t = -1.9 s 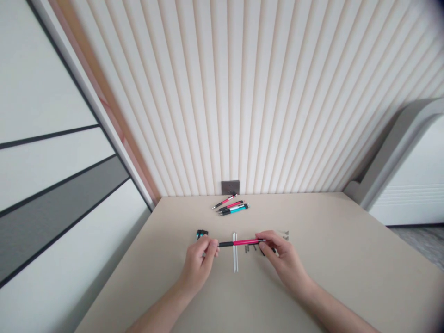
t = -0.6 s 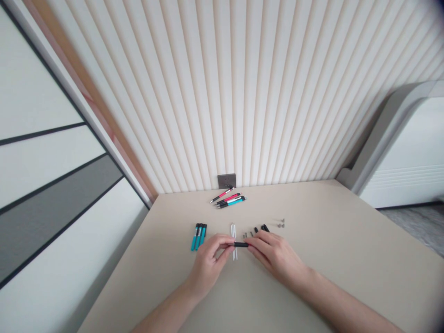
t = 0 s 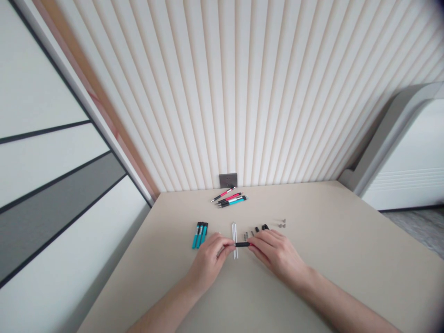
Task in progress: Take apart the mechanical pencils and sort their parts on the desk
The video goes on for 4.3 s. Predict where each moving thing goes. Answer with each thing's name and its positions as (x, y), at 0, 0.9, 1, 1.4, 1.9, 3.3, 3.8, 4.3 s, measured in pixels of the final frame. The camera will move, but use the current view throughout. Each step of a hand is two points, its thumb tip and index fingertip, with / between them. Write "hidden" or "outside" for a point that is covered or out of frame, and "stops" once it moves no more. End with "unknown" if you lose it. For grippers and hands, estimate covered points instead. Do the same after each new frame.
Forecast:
left hand: (233, 247)/(234, 247) (234, 250)/(238, 247) (235, 250)/(238, 248) (232, 249)/(233, 257) (233, 249)/(234, 250) stops

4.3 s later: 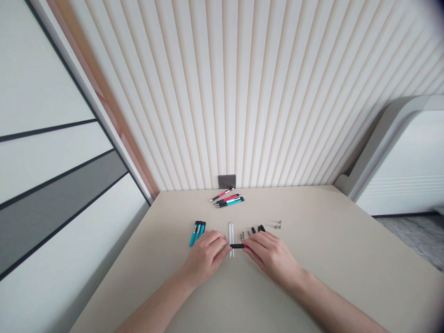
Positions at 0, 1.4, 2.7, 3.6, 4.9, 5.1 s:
pink pencil barrel: (246, 246) hidden (264, 259) (248, 235) (247, 237) (249, 244)
black pencil grip: (237, 246) hidden (243, 255) (229, 236) (230, 237) (232, 240)
left hand: (229, 248)/(228, 250) (241, 253)/(235, 264) (238, 257)/(240, 257) (225, 240)/(228, 238) (224, 239)/(224, 242) (226, 242)/(226, 241)
right hand: (247, 250)/(243, 246) (243, 261)/(235, 254) (285, 227)/(284, 226) (262, 231)/(256, 224) (249, 239)/(245, 237) (246, 246)/(240, 238)

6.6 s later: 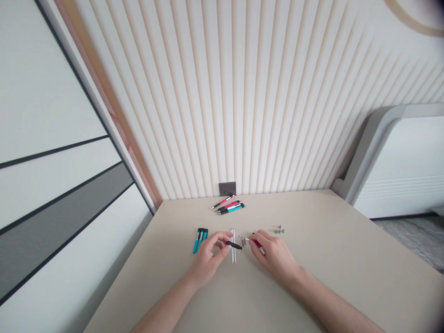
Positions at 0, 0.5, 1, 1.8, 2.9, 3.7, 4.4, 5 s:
pink pencil barrel: (257, 243) (253, 248) hidden hidden hidden hidden hidden (248, 252)
black pencil grip: (234, 245) (237, 248) (228, 238) (224, 237) (225, 239) (226, 240) (224, 237) (237, 254)
left hand: (229, 247)/(230, 245) (232, 250)/(234, 246) (225, 240)/(225, 237) (222, 237)/(222, 233) (223, 238)/(223, 235) (223, 239)/(223, 235) (221, 237)/(222, 233) (234, 252)/(236, 250)
right hand: (253, 242)/(250, 245) (250, 246)/(247, 249) (253, 244)/(242, 236) (265, 241)/(258, 238) (266, 246)/(259, 245) (267, 247)/(256, 242) (260, 246)/(253, 243) (245, 243)/(237, 237)

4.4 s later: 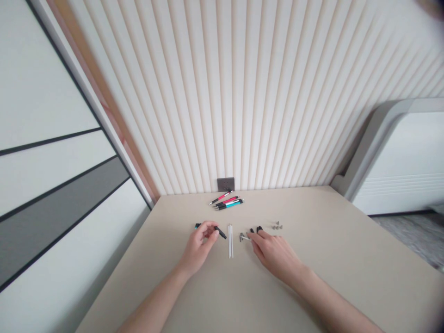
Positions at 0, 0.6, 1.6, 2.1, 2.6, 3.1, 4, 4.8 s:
pink pencil barrel: hidden (245, 247) (222, 239) stops
black pencil grip: (221, 232) (234, 249) stops
white refill tube: (246, 239) (238, 230) (222, 215) (223, 215) stops
left hand: (218, 232)/(219, 228) (231, 247)/(233, 244) stops
right hand: (257, 241)/(250, 238) (242, 238)/(234, 232) (252, 234)/(250, 237) (249, 236)/(248, 239) (248, 237)/(247, 240) (242, 240)/(239, 231) (245, 239)/(242, 234) (236, 251)/(231, 242)

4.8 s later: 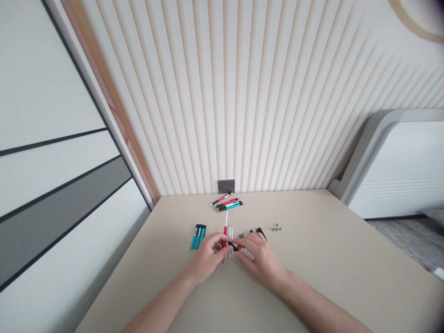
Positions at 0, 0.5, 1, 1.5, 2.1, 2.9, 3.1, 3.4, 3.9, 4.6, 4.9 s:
black pencil grip: (234, 246) (262, 227) (264, 232) hidden hidden hidden hidden hidden hidden hidden hidden
right hand: (238, 251)/(232, 243) (262, 230)/(260, 226) (263, 236)/(264, 233) (254, 237)/(263, 222) (255, 240)/(251, 223) (255, 242)/(245, 236) (255, 241)/(248, 237) (255, 243)/(249, 236) (261, 241)/(255, 226) (267, 239)/(257, 228) (266, 238)/(256, 229)

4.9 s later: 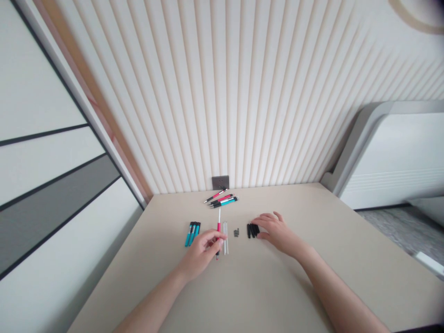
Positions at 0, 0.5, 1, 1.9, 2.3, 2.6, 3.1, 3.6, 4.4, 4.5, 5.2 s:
pink pencil barrel: (219, 239) (218, 239) (218, 239) (218, 240) (228, 252) (228, 257) (213, 235) (214, 236) (199, 226) (197, 224) (205, 231)
white refill tube: (219, 215) (220, 215) (220, 215) (220, 215) (236, 227) (244, 227) (235, 237) (220, 242) (216, 238) (216, 238) (226, 232)
left hand: (225, 241)/(228, 240) (224, 240)/(228, 240) (224, 240)/(227, 240) (223, 241)/(228, 242) (232, 256)/(237, 254) (232, 257)/(237, 245) (216, 232)/(216, 220) (217, 233)/(217, 221) (203, 225)/(201, 212) (201, 223)/(199, 210) (208, 229)/(208, 216)
right hand: (260, 233)/(251, 224) (258, 235)/(250, 222) (256, 235)/(248, 226) (258, 235)/(251, 221) (240, 240)/(230, 230) (250, 228)/(240, 218) (234, 237)/(226, 228) (229, 254)/(225, 250) (224, 257)/(219, 256) stops

